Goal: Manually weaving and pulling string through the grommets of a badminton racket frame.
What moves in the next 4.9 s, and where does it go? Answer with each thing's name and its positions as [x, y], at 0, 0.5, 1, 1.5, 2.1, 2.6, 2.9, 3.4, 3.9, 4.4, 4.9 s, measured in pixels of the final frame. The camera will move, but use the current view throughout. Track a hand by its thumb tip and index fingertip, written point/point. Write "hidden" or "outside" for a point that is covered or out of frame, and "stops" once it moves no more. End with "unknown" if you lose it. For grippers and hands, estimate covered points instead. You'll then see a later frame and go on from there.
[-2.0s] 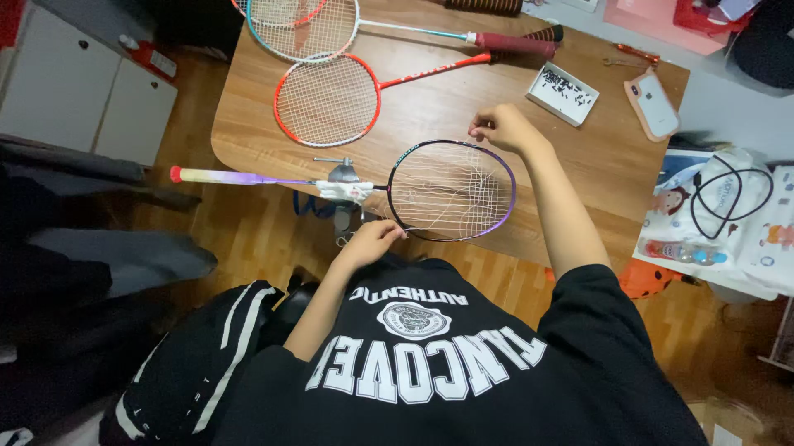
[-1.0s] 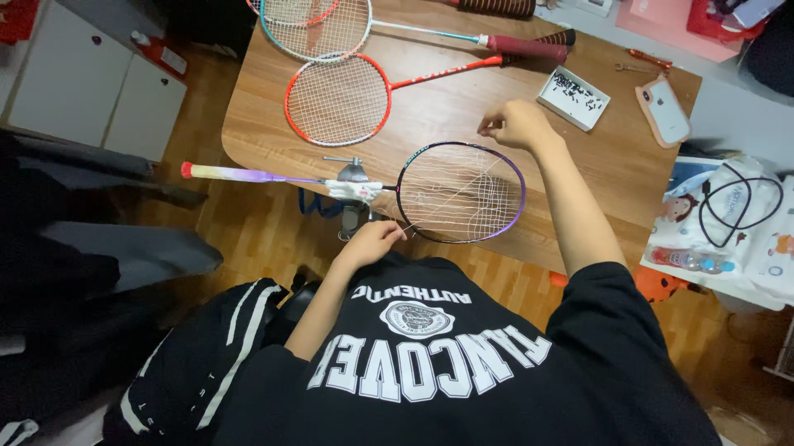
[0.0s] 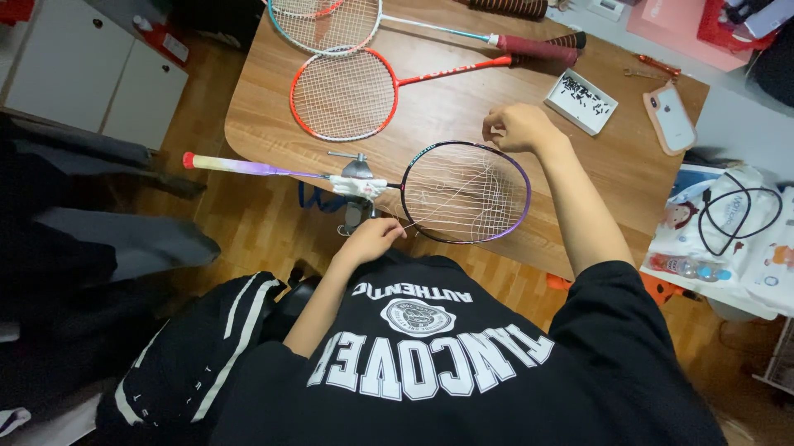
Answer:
white racket string: [449, 201] [447, 201] [448, 201] [448, 202] [447, 200] [447, 199] [389, 213] [388, 204] [450, 185] [448, 173] [426, 203]
left hand: [400, 231]/[402, 237] [400, 230]/[402, 236] [401, 231]/[403, 236] [400, 231]/[402, 235] [402, 227]/[403, 233] [428, 219]/[422, 218] [403, 166]/[402, 167] [389, 146]/[387, 141] [442, 183]/[454, 169] [434, 186]/[441, 170] [402, 243]/[379, 249]

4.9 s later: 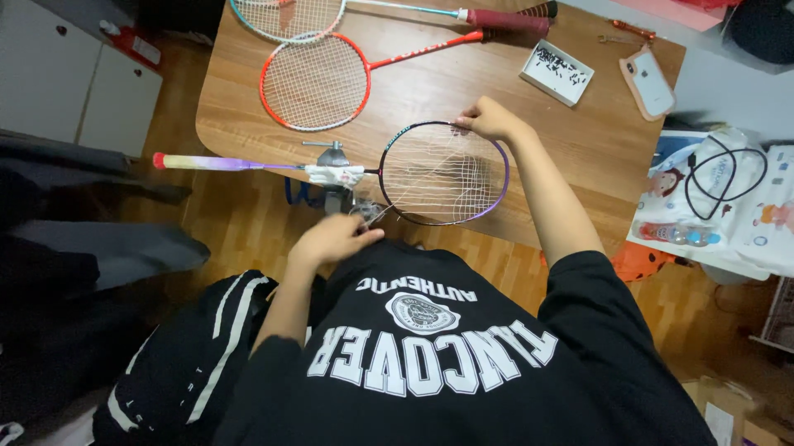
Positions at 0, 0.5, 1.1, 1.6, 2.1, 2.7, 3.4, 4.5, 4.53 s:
white racket string: [403, 192] [450, 186] [456, 142] [453, 192] [456, 237] [447, 230] [451, 223] stops
left hand: [380, 234]/[360, 242] [464, 242]/[462, 240] [452, 145]/[447, 146] [448, 202]/[441, 202] [456, 241]/[450, 240] [441, 240]/[440, 237] [449, 238]/[447, 227] [444, 230]/[443, 230] [444, 229]/[443, 230]
right hand: [455, 123]/[456, 129] [457, 122]/[456, 129] [460, 126]/[455, 132] [454, 182]/[456, 184] [498, 220]/[501, 217] [450, 231]/[451, 224] [451, 216]/[451, 213] [444, 218]/[448, 211] [444, 218]/[447, 212]

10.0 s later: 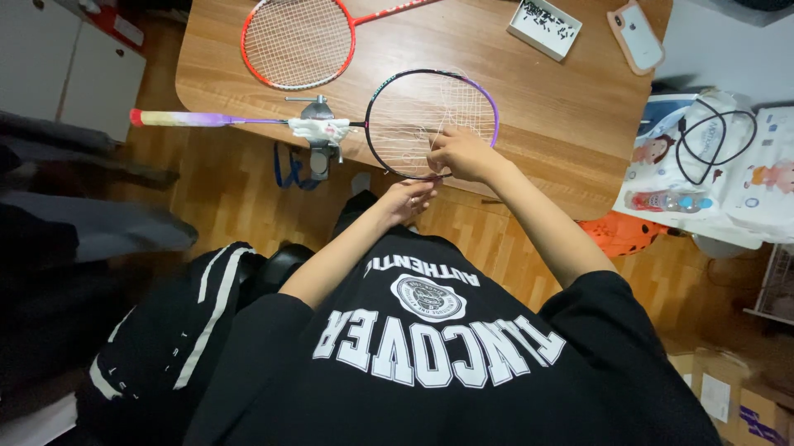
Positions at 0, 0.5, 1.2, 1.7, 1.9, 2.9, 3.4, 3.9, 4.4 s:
white racket string: [435, 173] [439, 176] [432, 197] [440, 191] [438, 181] [409, 191] [430, 190] [433, 190] [441, 198]
left hand: [433, 186]/[429, 182] [440, 185]/[437, 178] [427, 283]/[426, 276] [434, 214]/[438, 216] [413, 258]/[417, 256] [389, 204]/[388, 212] [403, 257]/[396, 256] [427, 201]/[426, 187] [428, 243]/[423, 241]
right hand: [439, 164]/[444, 169] [438, 170]/[442, 170] [438, 202]/[424, 210] [423, 246]/[419, 229] [445, 186]/[431, 183] [488, 344]/[487, 362] [436, 211]/[435, 203] [420, 268]/[422, 272] [439, 216]/[432, 210]

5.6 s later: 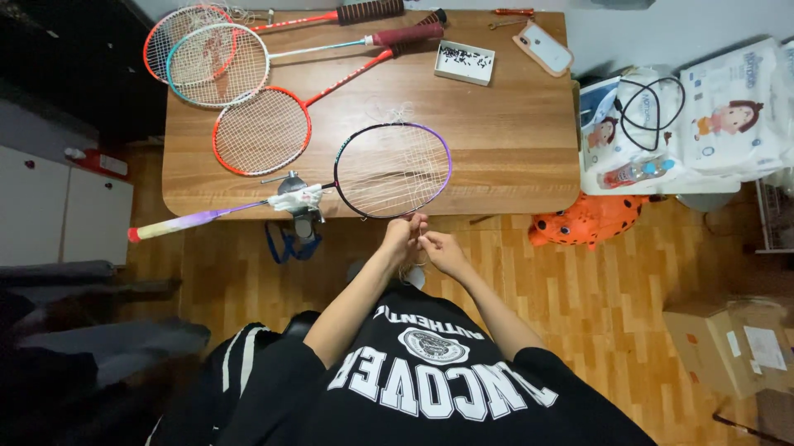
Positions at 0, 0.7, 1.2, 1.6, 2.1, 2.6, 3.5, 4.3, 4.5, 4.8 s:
white racket string: [417, 235] [415, 218] [408, 214] [413, 227] [412, 219] [409, 217] [402, 218] [406, 227] [404, 227] [402, 232]
left hand: [420, 212]/[426, 216] [385, 75]/[384, 77] outside [387, 132]/[388, 124] [375, 120]/[380, 103] [374, 109]/[381, 99] [368, 34]/[370, 27] [384, 124]/[384, 125] [378, 129]/[380, 127] [370, 83]/[376, 86]

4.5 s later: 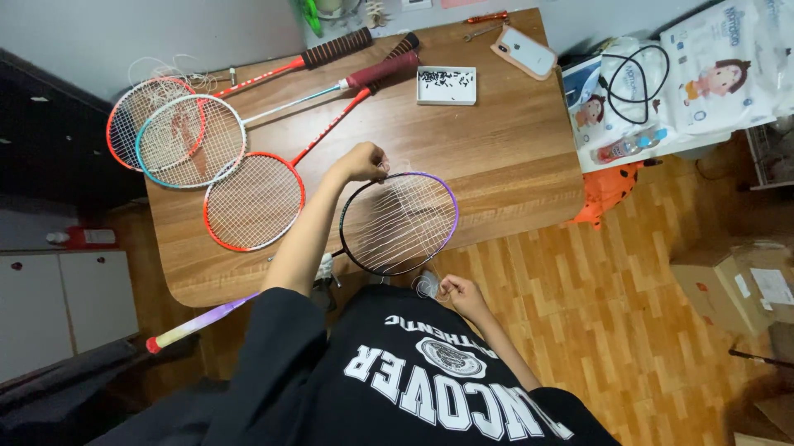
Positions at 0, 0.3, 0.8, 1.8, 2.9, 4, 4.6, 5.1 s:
white racket string: [432, 273] [429, 276] [425, 276] [431, 268] [449, 268] [439, 261] [445, 261] [446, 262]
left hand: [384, 175]/[385, 171] [362, 121]/[369, 122] [393, 168]/[393, 158] [377, 116]/[374, 114] [366, 125]/[380, 127] [375, 162]/[374, 158] [363, 147]/[361, 143] [337, 108]/[336, 99]
right hand: [441, 282]/[439, 291] [441, 282]/[440, 292] [443, 284]/[441, 291] [447, 283]/[443, 289] [462, 283]/[458, 287] [459, 269]/[457, 281] [466, 264]/[462, 273] [465, 272]/[465, 277]

